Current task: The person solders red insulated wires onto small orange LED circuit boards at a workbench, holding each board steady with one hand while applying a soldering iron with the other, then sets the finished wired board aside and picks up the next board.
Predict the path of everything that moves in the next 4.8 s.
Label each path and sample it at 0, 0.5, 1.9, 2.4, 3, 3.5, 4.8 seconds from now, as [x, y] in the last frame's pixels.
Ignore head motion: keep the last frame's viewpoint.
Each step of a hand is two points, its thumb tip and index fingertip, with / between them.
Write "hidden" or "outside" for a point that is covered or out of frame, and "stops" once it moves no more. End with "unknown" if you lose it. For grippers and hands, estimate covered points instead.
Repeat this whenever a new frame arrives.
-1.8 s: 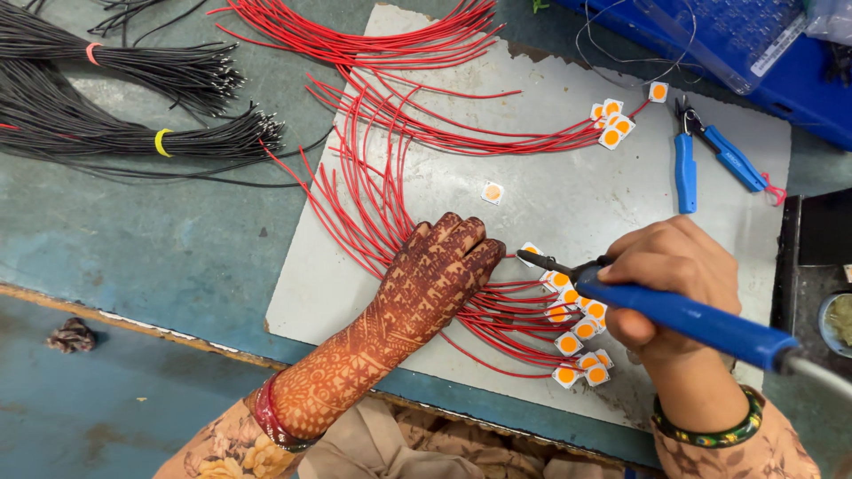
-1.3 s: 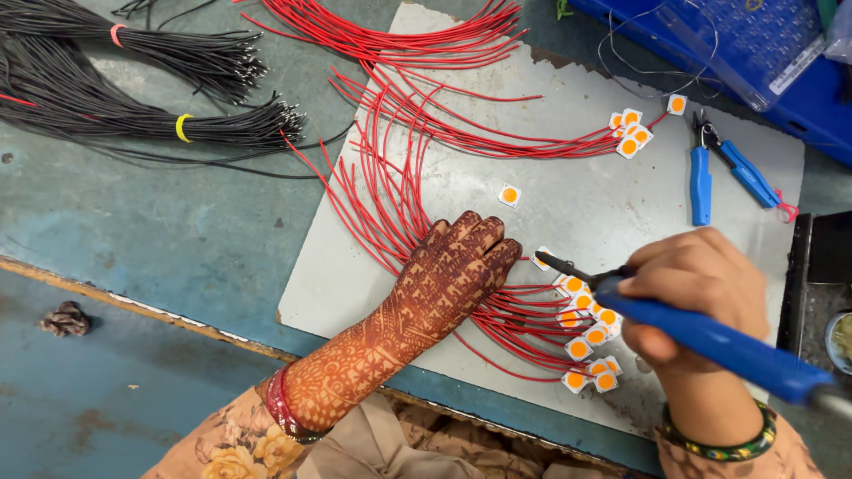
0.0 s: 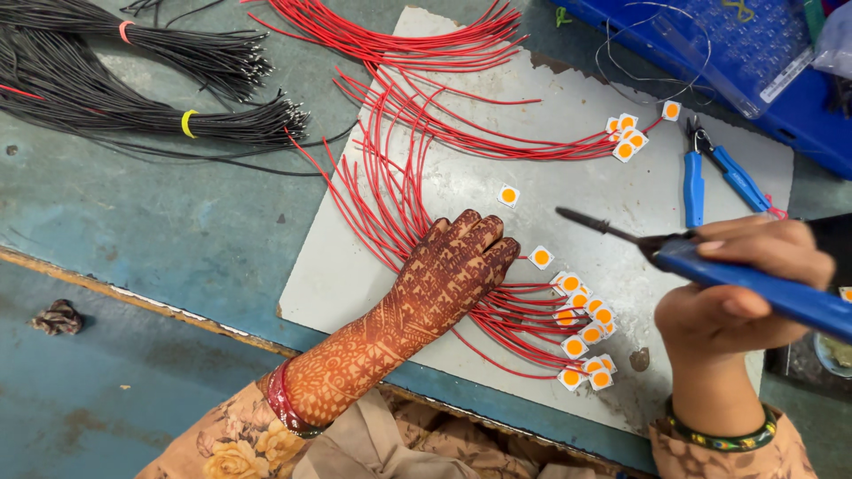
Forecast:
blue soldering iron: [726, 273] [783, 215] [735, 214] [773, 242] [723, 253] [714, 267] [676, 270]
orange LED board: [509, 196] hidden [517, 236] [536, 243] stops
orange LED board with red lead: [541, 257] [558, 273] stops
single red wire: hidden hidden [456, 217] [456, 220] [454, 233] [459, 245] [460, 247]
left hand: [495, 276]/[508, 247] [502, 226]/[505, 189] [494, 242]/[483, 218] [480, 230]/[503, 214] [482, 243]/[496, 232] [487, 257]/[508, 242] [490, 257]/[510, 242]
right hand: [741, 308]/[744, 249] [806, 217]/[767, 199] [749, 219]/[717, 194] [818, 259]/[743, 223] [720, 266]/[694, 230] [711, 284]/[689, 239] [657, 281]/[651, 238]

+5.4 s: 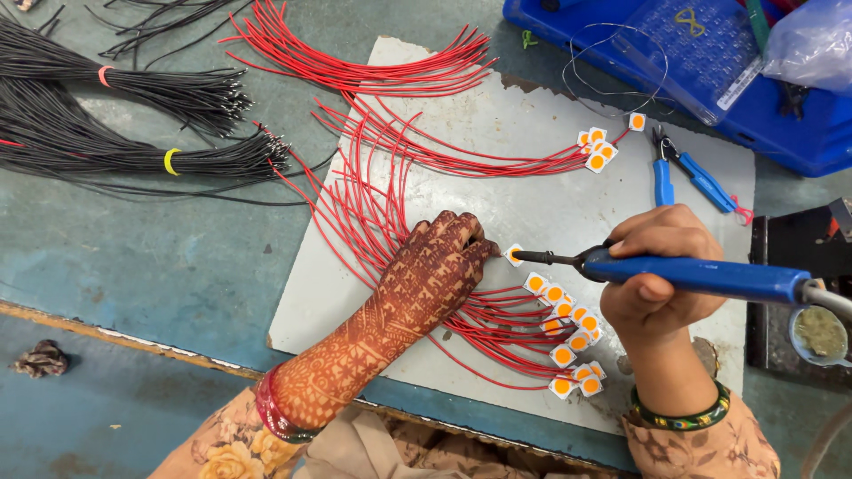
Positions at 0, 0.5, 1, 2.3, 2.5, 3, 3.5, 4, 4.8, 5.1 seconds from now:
blue soldering iron: [663, 273] [649, 268] [640, 270] [636, 272] [647, 272] [639, 270] [646, 267] [642, 262] [719, 274] [842, 310]
left hand: [473, 271]/[490, 251] [477, 265]/[493, 251] [477, 268]/[494, 249] [480, 265]/[495, 247] [481, 262]/[497, 246] [482, 258]/[499, 244] [480, 259]/[497, 246] [483, 259]/[497, 248] [479, 253]/[494, 241] [478, 251]/[494, 238]
right hand: [649, 288]/[641, 242] [629, 281]/[621, 237] [618, 280]/[613, 241] [615, 279]/[613, 241] [624, 281]/[621, 238] [614, 278]/[614, 239] [620, 274]/[625, 238] [616, 267]/[622, 234] [744, 289]/[731, 246] outside/[823, 318]

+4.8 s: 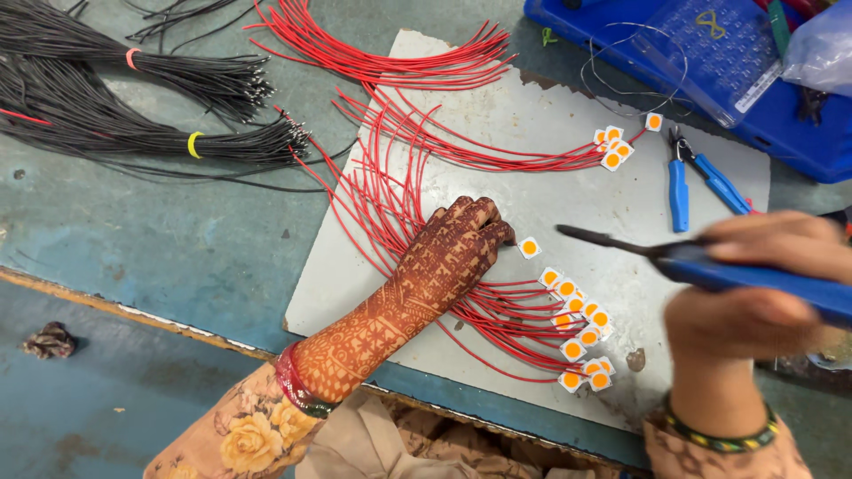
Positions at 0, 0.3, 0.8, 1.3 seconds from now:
blue soldering iron: [732, 273] [851, 315] outside outside
single red wire: [455, 250] [453, 248] [439, 224] [421, 196]
left hand: [488, 249]/[504, 238] [487, 248]/[503, 235] [450, 226]/[470, 206] [334, 236]/[331, 212]
right hand: [759, 286]/[744, 245] outside/[832, 323] outside outside

